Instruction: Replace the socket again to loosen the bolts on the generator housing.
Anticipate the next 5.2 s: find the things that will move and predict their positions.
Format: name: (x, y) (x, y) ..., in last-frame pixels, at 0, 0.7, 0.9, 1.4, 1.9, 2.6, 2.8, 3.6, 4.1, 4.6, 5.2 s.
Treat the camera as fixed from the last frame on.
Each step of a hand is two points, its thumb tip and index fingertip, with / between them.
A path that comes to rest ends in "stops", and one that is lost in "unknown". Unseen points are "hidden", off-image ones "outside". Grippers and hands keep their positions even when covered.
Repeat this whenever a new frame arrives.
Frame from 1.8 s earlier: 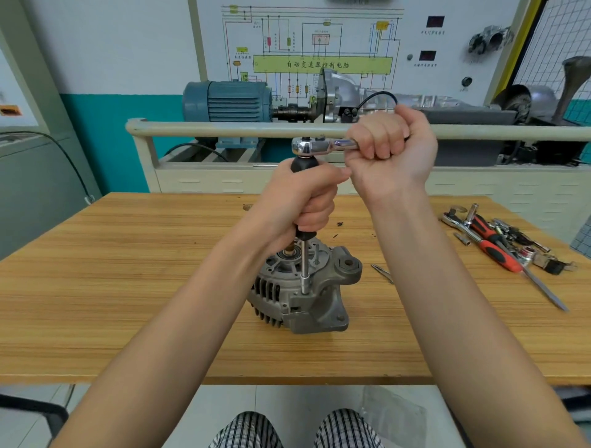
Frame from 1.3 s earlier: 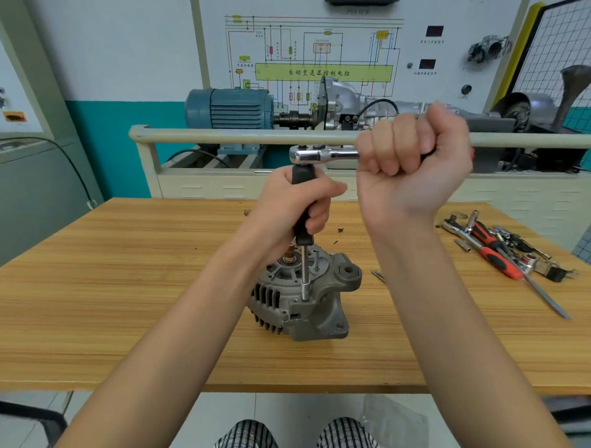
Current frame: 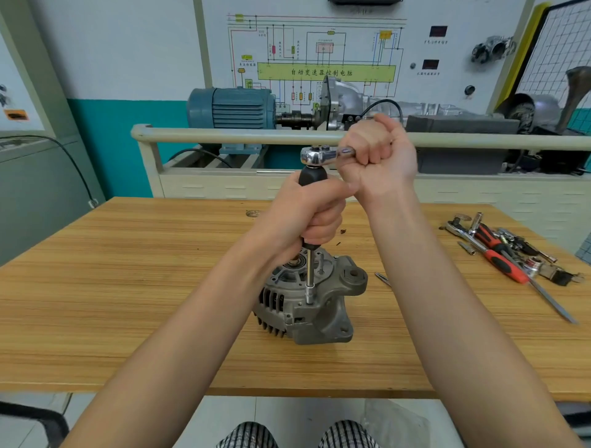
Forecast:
ratchet wrench with red and black handle: (342, 152) (360, 157) (352, 155) (361, 163) (343, 151) (356, 159) (350, 154) (363, 157) (364, 164) (358, 159) (353, 159)
left hand: (355, 191)/(315, 207) (355, 192)/(331, 203) (362, 185)/(325, 210) (341, 184)/(324, 194) (357, 177)/(311, 202) (350, 192)/(339, 198) (363, 193)/(321, 217) (361, 205)/(340, 204) (358, 190)/(329, 205) (346, 181)/(316, 194) (338, 194)/(320, 193)
right hand: (366, 129)/(391, 152) (427, 115)/(443, 163) (389, 124)/(408, 156) (428, 124)/(443, 153) (385, 113)/(409, 147) (421, 103)/(437, 160) (398, 110)/(419, 145) (428, 114)/(447, 160) (438, 121)/(453, 176) (429, 118)/(443, 163) (425, 106)/(441, 160)

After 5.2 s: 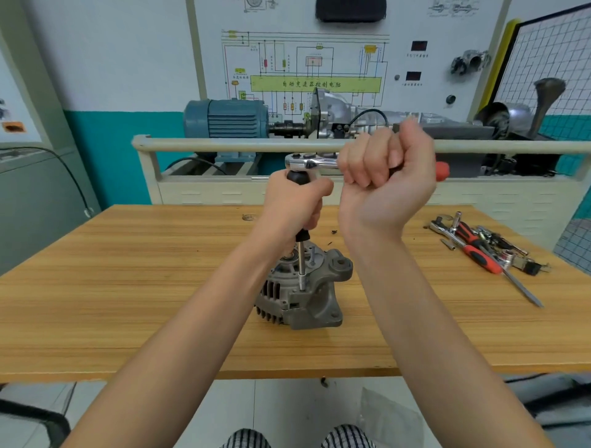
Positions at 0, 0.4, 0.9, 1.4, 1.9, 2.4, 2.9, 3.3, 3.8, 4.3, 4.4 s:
ratchet wrench with red and black handle: (333, 162) (336, 162) (339, 164) (339, 165) (347, 165) (339, 162) (324, 171) (336, 163) (327, 168) (338, 160) (335, 159)
left hand: (325, 193)/(309, 191) (343, 205)/(318, 208) (325, 196)/(306, 196) (345, 205)/(328, 209) (329, 188)/(311, 192) (346, 200)/(320, 213) (323, 187)/(312, 192) (349, 209)/(318, 214) (324, 189)/(309, 195) (344, 200)/(316, 207) (341, 193)/(309, 202)
right hand: (387, 120)/(398, 160) (389, 124)/(404, 161) (392, 126)/(402, 167) (389, 128)/(405, 163) (399, 130)/(406, 170) (389, 127)/(403, 161) (366, 142)/(378, 166) (381, 125)/(396, 158) (379, 134)/(391, 165) (383, 130)/(396, 160) (373, 132)/(386, 160)

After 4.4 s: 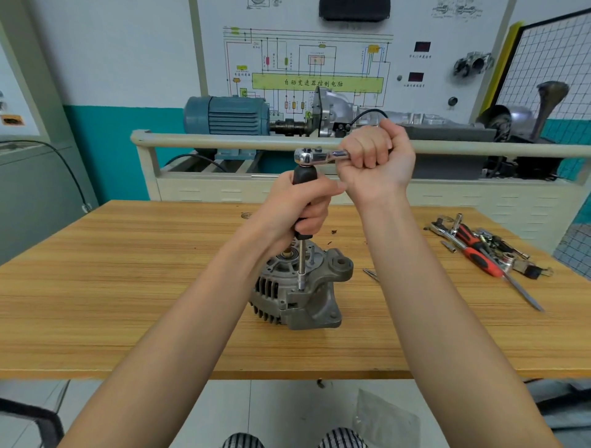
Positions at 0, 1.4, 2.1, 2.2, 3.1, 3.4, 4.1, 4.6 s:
ratchet wrench with red and black handle: (338, 155) (328, 165) (339, 157) (332, 161) (345, 160) (334, 166) (341, 161) (345, 158)
left hand: (343, 191)/(310, 200) (327, 184)/(313, 193) (327, 180)/(309, 183) (324, 178)/(310, 183) (328, 184)/(312, 187) (328, 185)/(313, 191) (327, 180)/(311, 181) (343, 191)/(319, 199)
right hand: (377, 128)/(391, 157) (368, 153)/(381, 203) (392, 121)/(404, 161) (383, 123)/(389, 172) (399, 126)/(413, 164) (382, 143)/(392, 190) (400, 121)/(410, 160) (400, 123)/(412, 157)

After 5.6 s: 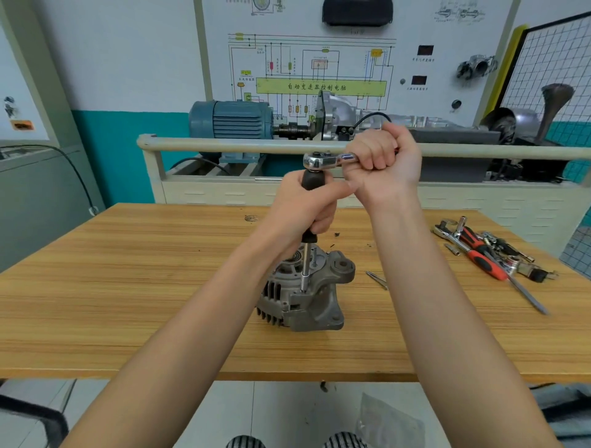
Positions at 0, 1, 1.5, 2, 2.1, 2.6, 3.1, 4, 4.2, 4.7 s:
ratchet wrench with red and black handle: (345, 159) (336, 156) (329, 163) (341, 158) (345, 159) (350, 160) (346, 159) (344, 159) (333, 165) (336, 156)
black-handled socket driver: (309, 231) (304, 229) (308, 232) (305, 228) (306, 230) (306, 227) (306, 232) (305, 230) (304, 255) (305, 231)
left hand: (353, 188)/(327, 199) (343, 184)/(316, 196) (332, 185)/(320, 193) (342, 178)/(313, 197) (335, 180)/(312, 193) (345, 184)/(326, 195) (333, 189)/(315, 193) (327, 183)/(310, 187) (321, 180)/(309, 189) (347, 192)/(313, 206)
right hand: (380, 126)/(398, 156) (372, 123)/(391, 151) (370, 139)/(377, 174) (379, 129)/(395, 156) (391, 128)/(405, 157) (406, 120)/(418, 167) (394, 124)/(411, 158) (394, 124)/(408, 159) (382, 131)/(398, 161) (368, 125)/(387, 154)

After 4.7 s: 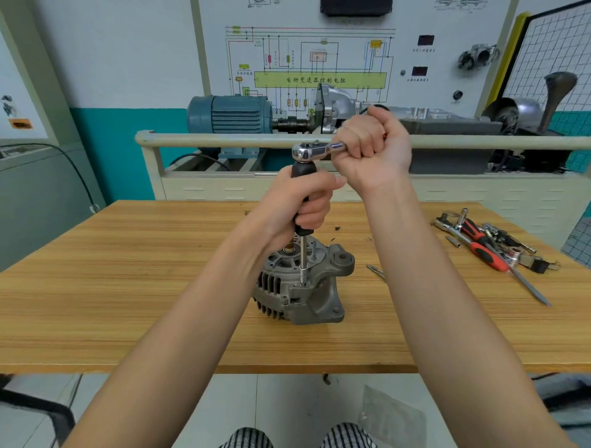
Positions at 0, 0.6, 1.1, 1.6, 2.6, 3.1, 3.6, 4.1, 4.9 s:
ratchet wrench with red and black handle: (333, 148) (338, 153) (338, 150) (339, 152) (334, 146) (323, 153) (336, 147) (330, 155) (334, 151)
black-handled socket driver: (303, 224) (302, 222) (300, 222) (300, 221) (299, 219) (305, 224) (303, 220) (305, 256) (308, 225)
left hand: (345, 184)/(310, 198) (334, 183)/(314, 190) (330, 176)/(306, 183) (341, 186)/(326, 188) (339, 183)/(321, 186) (327, 177)/(314, 179) (349, 176)/(322, 193) (328, 176)/(314, 181) (329, 176)/(314, 183)
right hand: (366, 116)/(385, 144) (393, 105)/(406, 156) (389, 112)/(403, 149) (394, 110)/(409, 145) (380, 107)/(399, 135) (372, 119)/(382, 155) (376, 112)/(392, 143) (375, 129)/(387, 160) (387, 114)/(405, 149)

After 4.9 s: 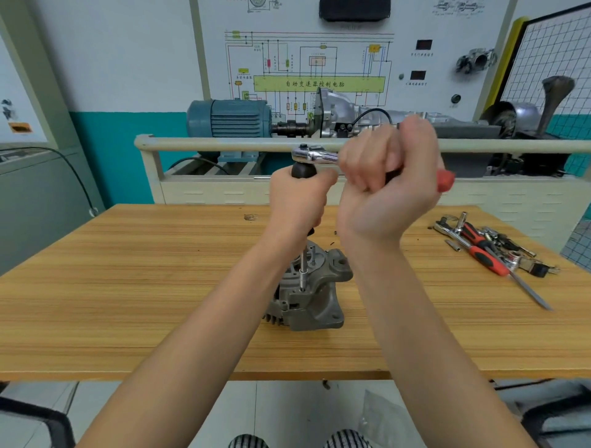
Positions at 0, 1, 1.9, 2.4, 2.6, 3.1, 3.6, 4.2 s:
ratchet wrench with red and black handle: (333, 158) (321, 160) (325, 160) (345, 153) (342, 156) (348, 154) (337, 157) (344, 153)
black-handled socket driver: (307, 231) (303, 257) (304, 256) (306, 225) (304, 227) (306, 223) (307, 233) (304, 226)
left hand: (328, 182)/(313, 189) (329, 182)/(311, 190) (329, 183)/(319, 190) (351, 182)/(319, 194) (334, 182)/(313, 188) (345, 185)/(332, 188) (327, 183)/(310, 190) (349, 175)/(321, 190)
right hand: (387, 120)/(405, 156) (366, 132)/(370, 176) (368, 135)/(382, 164) (384, 129)/(398, 154) (398, 120)/(406, 161) (397, 123)/(411, 154) (392, 123)/(406, 161) (388, 121)/(404, 149)

